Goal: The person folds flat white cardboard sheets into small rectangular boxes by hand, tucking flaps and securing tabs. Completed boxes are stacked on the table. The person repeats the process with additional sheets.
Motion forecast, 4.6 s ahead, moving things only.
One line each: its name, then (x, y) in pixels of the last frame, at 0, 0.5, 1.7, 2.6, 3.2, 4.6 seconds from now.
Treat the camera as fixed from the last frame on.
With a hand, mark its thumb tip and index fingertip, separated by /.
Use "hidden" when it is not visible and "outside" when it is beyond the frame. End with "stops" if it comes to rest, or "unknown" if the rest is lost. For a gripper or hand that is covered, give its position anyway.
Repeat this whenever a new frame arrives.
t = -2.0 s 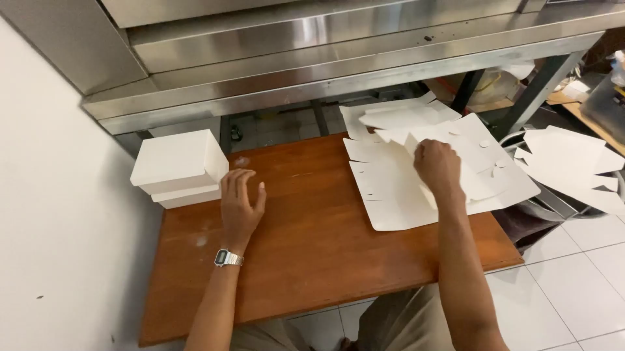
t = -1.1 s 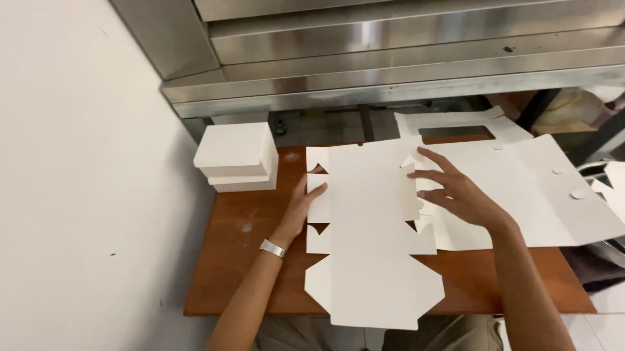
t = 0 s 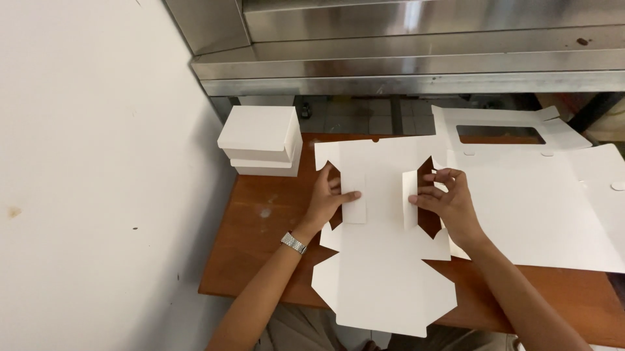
small white cardboard box (foldable blank): (381, 232) (382, 233) (379, 255) (368, 258) (361, 258) (354, 261)
left hand: (362, 195)/(337, 160) (346, 174)/(323, 152) (338, 186)/(344, 164) (404, 220)/(398, 214) (409, 224)/(404, 223) (339, 216)/(346, 192)
right hand: (413, 202)/(440, 174) (423, 190)/(451, 154) (413, 210)/(424, 163) (416, 208)/(411, 197) (419, 208)/(413, 204) (416, 216)/(418, 200)

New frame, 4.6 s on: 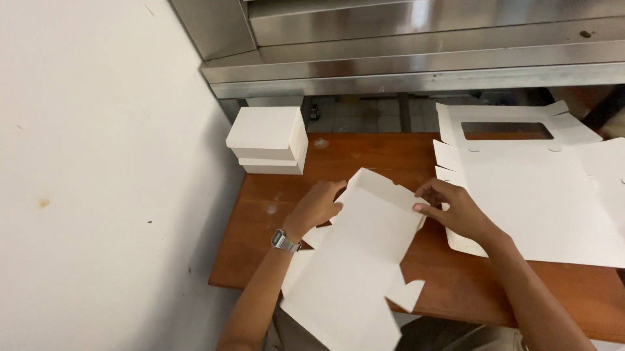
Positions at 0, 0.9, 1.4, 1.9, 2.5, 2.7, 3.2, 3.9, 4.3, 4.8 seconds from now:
small white cardboard box (foldable blank): (356, 253) (352, 240) (355, 240) (355, 240) (352, 240) (352, 240) (351, 239) (359, 239) (358, 239) (365, 214)
left hand: (341, 210)/(348, 186) (387, 206)/(388, 200) (391, 204)/(386, 205) (390, 205)/(388, 204) (392, 201)/(390, 199) (393, 201)/(390, 200) (393, 202)/(394, 200) (333, 203)/(318, 179) (305, 224)/(308, 220) (330, 215)/(314, 187)
right hand: (417, 209)/(418, 194) (421, 203)/(420, 198) (421, 198)/(423, 205) (416, 201)/(414, 204) (409, 200)/(407, 202) (404, 202)/(402, 205) (401, 198)/(402, 205) (426, 193)/(437, 218) (419, 265)/(412, 220) (401, 227)/(398, 196)

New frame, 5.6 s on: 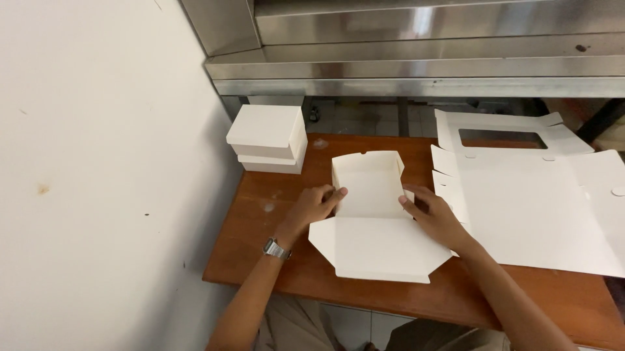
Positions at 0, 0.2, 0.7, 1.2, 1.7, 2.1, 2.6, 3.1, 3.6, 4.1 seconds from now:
small white cardboard box (foldable blank): (374, 216) (378, 231) (392, 269) (389, 268) (384, 266) (385, 266) (385, 265) (385, 263) (377, 250) (375, 226)
left hand: (347, 190)/(337, 196) (335, 206)/(331, 213) (355, 222)/(375, 199) (368, 211)/(369, 212) (368, 216)/(372, 210) (368, 214)/(371, 209) (369, 210)/(373, 205) (368, 210)/(372, 203) (353, 203)/(354, 198) (352, 185)/(354, 180)
right hand: (400, 198)/(400, 190) (404, 211)/(407, 218) (404, 235)/(392, 232) (407, 224)/(409, 229) (394, 210)/(391, 213) (389, 208)/(386, 214) (387, 210)/(385, 212) (387, 215)/(386, 208) (370, 203)/(372, 204) (361, 187)/(364, 188)

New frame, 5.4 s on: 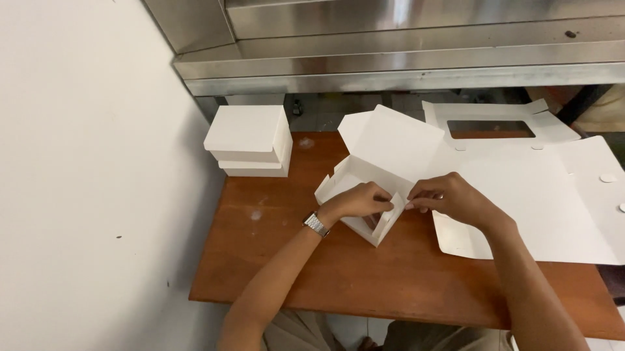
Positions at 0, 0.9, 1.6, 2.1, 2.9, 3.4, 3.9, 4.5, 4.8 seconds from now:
small white cardboard box (foldable blank): (379, 175) (380, 174) (378, 172) (369, 174) (367, 174) (362, 180) stops
left hand: (392, 208)/(390, 207) (399, 206)/(398, 205) (396, 203)/(399, 204) (325, 151)/(296, 127) (329, 162)/(326, 137) (327, 167)/(332, 153) (331, 172)/(333, 157) (334, 169)/(333, 155) (333, 181)/(336, 153)
right hand: (412, 209)/(408, 204) (403, 205)/(405, 203) (398, 208)/(404, 209) (409, 189)/(411, 184) (421, 177)/(427, 136) (411, 184)/(398, 164) (406, 196)/(399, 164) stops

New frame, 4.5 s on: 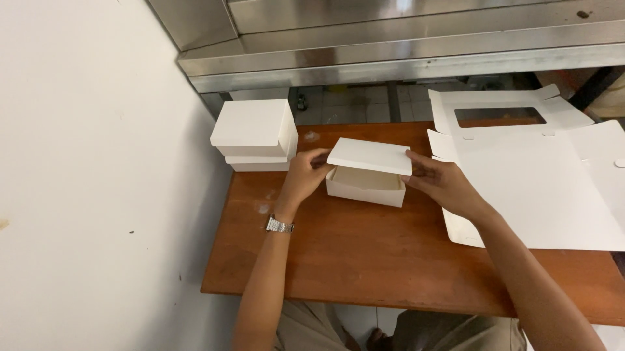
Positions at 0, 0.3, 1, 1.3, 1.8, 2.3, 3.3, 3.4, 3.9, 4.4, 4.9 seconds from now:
small white cardboard box (foldable blank): (368, 172) (369, 173) (371, 176) (373, 175) (376, 173) (392, 184) (383, 165) (395, 168) (383, 150) (395, 165) (393, 155)
left hand: (339, 163)/(337, 149) (338, 174)/(340, 147) (336, 205)/(341, 158) (343, 200)/(346, 154) (349, 155)/(354, 151) (372, 181)/(357, 148) (370, 168)/(350, 148) (374, 173)/(360, 149) (381, 191)/(368, 152) (388, 198)/(376, 159) (368, 185)/(371, 149)
right hand: (408, 182)/(405, 150) (408, 186)/(403, 153) (403, 213)/(405, 167) (400, 207)/(412, 169) (389, 220)/(409, 146) (407, 192)/(424, 153) (408, 173)/(423, 133) (365, 214)/(371, 164) (438, 156)/(468, 112) (411, 191)/(415, 129) (403, 183)/(408, 141)

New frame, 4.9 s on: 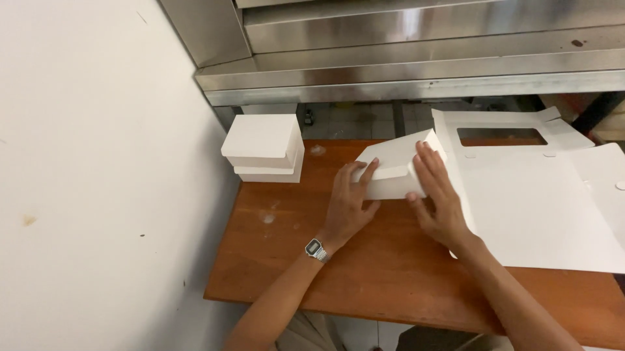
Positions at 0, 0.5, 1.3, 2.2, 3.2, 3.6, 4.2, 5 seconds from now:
small white cardboard box (foldable blank): (398, 168) (404, 178) (386, 166) (409, 185) (396, 205) (379, 219) (378, 184) (376, 172)
left hand: (374, 196)/(377, 161) (374, 188)/(396, 184) (393, 195)/(365, 153) (407, 210)/(390, 171) (372, 196)/(387, 194) (354, 190)/(379, 193) (346, 164)/(370, 171) (376, 189)/(346, 147)
right hand: (407, 194)/(412, 154) (479, 171)/(452, 133) (400, 188)/(421, 152) (400, 207)/(405, 157) (466, 184)/(431, 146) (451, 187)/(399, 159) (421, 183)/(430, 157) (408, 198)/(424, 153)

